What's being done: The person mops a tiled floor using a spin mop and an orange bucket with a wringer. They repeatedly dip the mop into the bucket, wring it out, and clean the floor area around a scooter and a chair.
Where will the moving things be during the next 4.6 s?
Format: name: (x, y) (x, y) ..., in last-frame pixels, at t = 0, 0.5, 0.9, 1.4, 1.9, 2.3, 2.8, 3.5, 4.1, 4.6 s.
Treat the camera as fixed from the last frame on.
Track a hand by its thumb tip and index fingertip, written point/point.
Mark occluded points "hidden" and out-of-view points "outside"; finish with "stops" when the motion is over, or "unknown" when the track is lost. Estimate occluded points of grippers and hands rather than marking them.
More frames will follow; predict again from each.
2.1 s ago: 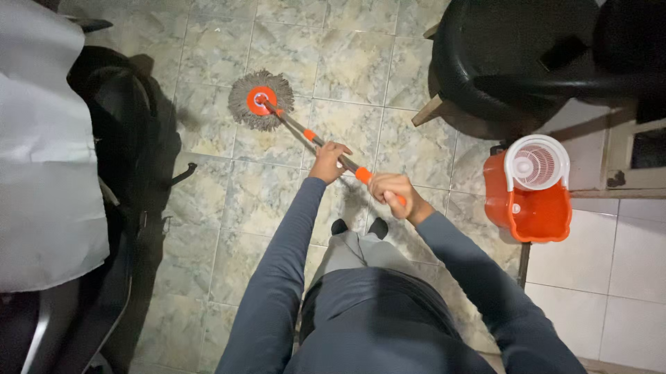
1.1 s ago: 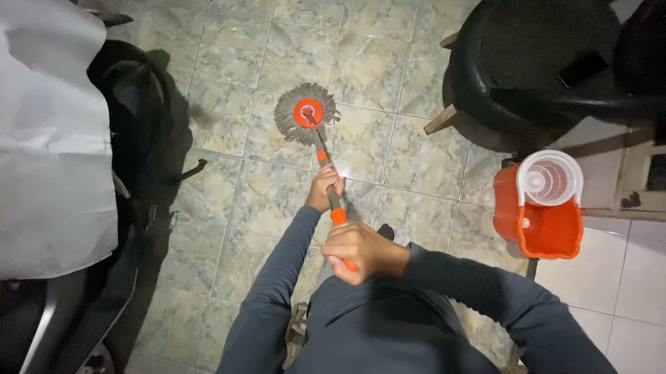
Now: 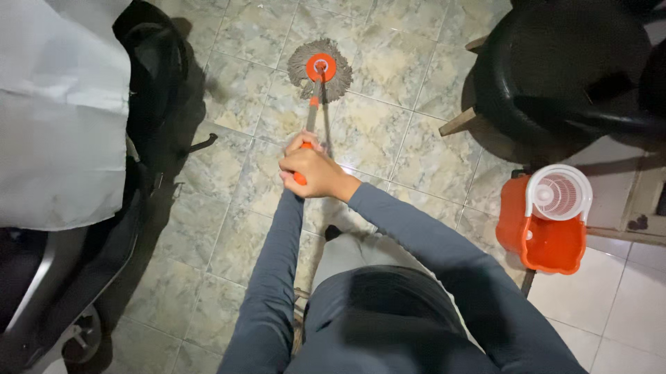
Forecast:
orange and gray spin mop: (314, 104) (344, 118) (348, 145) (348, 161) (351, 139) (351, 123) (373, 137) (368, 134) (350, 77) (334, 55)
left hand: (315, 148)/(314, 149) (361, 176)/(349, 176) (368, 203)/(353, 205) (370, 215)/(356, 217) (371, 194)/(363, 195) (374, 175)/(366, 177) (398, 190)/(386, 192) (382, 187)/(372, 187) (361, 138)/(355, 138) (351, 123)/(344, 123)
right hand: (286, 179)/(295, 176) (324, 218)/(341, 213) (337, 294)/(359, 283) (359, 299)/(361, 292) (371, 262)/(375, 255) (379, 232)/(384, 227) (398, 258)/(411, 251) (372, 249)/(377, 244) (354, 181)/(360, 177) (331, 156)/(337, 152)

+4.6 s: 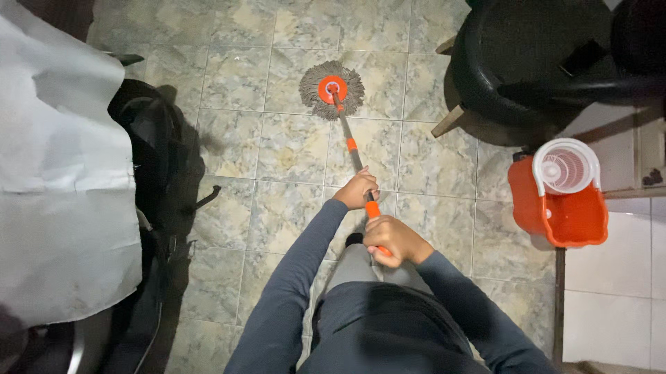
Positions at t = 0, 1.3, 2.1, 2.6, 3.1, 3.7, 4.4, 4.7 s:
orange and gray spin mop: (351, 144) (339, 133) (342, 143) (364, 174) (369, 171) (370, 128) (395, 152) (396, 159)
left hand: (377, 194)/(369, 196) (353, 182)/(343, 181) (359, 200)/(346, 193) (377, 232)/(363, 227) (377, 226)/(365, 221) (369, 182)/(363, 173) (390, 217)/(393, 213) (382, 232)/(381, 220)
right hand: (376, 254)/(380, 248) (326, 231)/(329, 228) (327, 249)/(330, 246) (345, 296)/(352, 295) (348, 287)/(357, 285) (345, 222)/(352, 220) (399, 290)/(412, 287) (385, 304)/(398, 301)

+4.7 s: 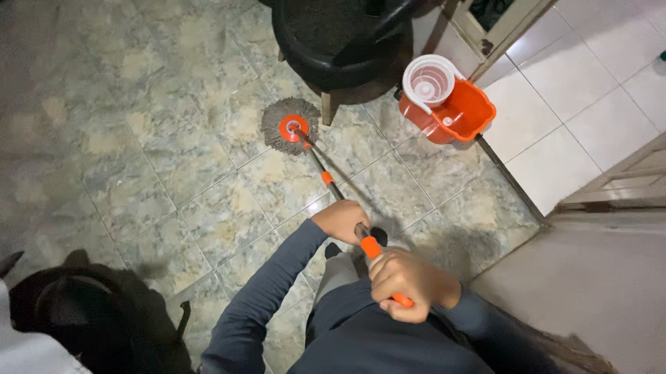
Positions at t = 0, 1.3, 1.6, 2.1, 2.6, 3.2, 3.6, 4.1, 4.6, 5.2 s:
orange and gray spin mop: (327, 178) (295, 174) (292, 166) (298, 155) (310, 166) (297, 143) (278, 101) (272, 41) (259, 49) (218, 61)
left hand: (362, 241)/(355, 231) (336, 225)/(321, 222) (325, 213)/(312, 215) (333, 196)/(323, 191) (344, 202)/(329, 203) (330, 181)/(316, 183) (310, 139)/(300, 141) (304, 88)/(294, 90) (293, 102)/(288, 102) (254, 126)/(251, 124)
right hand: (392, 308)/(400, 298) (329, 271)/(335, 272) (317, 258)/(325, 257) (326, 226)/(333, 235) (343, 252)/(353, 261) (313, 215)/(325, 230) (286, 150)/(294, 169) (280, 75)/(287, 98) (260, 81)/(271, 105) (181, 98)/(196, 127)

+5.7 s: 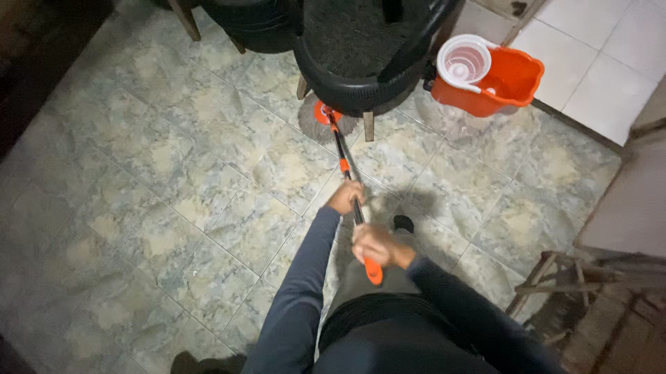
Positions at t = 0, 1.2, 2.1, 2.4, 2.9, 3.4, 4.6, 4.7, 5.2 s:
orange and gray spin mop: (344, 166) (453, 213) (560, 270) (556, 260) (495, 240) (484, 232) outside outside (590, 266)
left hand: (365, 199)/(355, 200) (482, 228)/(475, 234) (572, 286)/(567, 277) (570, 276)/(565, 266) (511, 257)/(507, 247) (480, 237)/(487, 235) outside outside (612, 277)/(597, 269)
right hand: (358, 254)/(366, 260) (606, 308)/(568, 305) outside outside outside/(658, 320) outside/(613, 311) outside outside outside

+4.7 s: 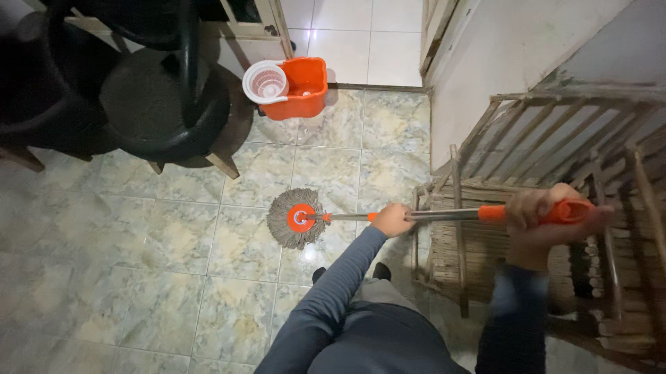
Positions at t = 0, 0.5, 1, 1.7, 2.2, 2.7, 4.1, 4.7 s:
orange and gray spin mop: (373, 217) (329, 221) (317, 226) (429, 219) (440, 208) (396, 221) (417, 239) (435, 236)
left hand: (413, 222)/(409, 220) (368, 218)/(361, 217) (354, 228)/(353, 221) (469, 227)/(478, 217) (487, 215)/(477, 209) (431, 222)/(424, 219) (448, 242)/(457, 233) (470, 243)/(461, 238)
right hand: (611, 219)/(538, 220) (494, 203)/(454, 210) (466, 218)/(429, 226) outside/(637, 240) outside (636, 200)/(567, 208) outside/(601, 251) outside/(642, 252)

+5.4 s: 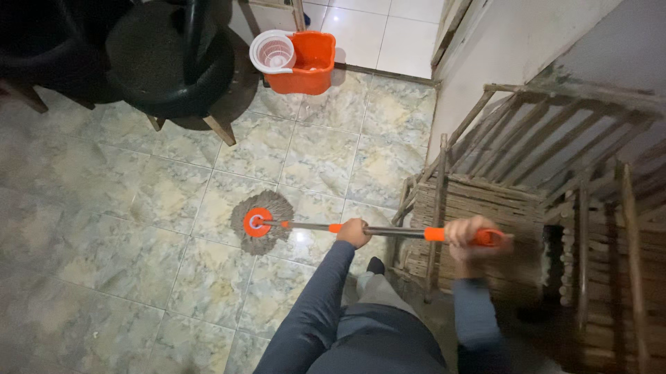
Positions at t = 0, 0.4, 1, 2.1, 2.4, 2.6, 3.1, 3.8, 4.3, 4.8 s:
orange and gray spin mop: (335, 228) (294, 224) (263, 262) (243, 337) (249, 329) (256, 312) (277, 255) (254, 354) outside (249, 346)
left hand: (369, 232)/(365, 232) (328, 214)/(326, 216) (297, 236)/(296, 240) (275, 290)/(273, 297) (282, 282)/(280, 286) (289, 261)/(286, 265) (297, 210)/(293, 212) (274, 301)/(273, 307) (273, 340)/(269, 336) (273, 279)/(276, 289)
right hand: (513, 235)/(473, 238) (435, 174)/(403, 188) (359, 166)/(342, 189) (297, 231)/(293, 255) (302, 214)/(295, 241) (304, 179)/(298, 213) (306, 77)/(317, 95) (262, 227)/(256, 252) (236, 292)/(250, 312) (241, 219)/(258, 247)

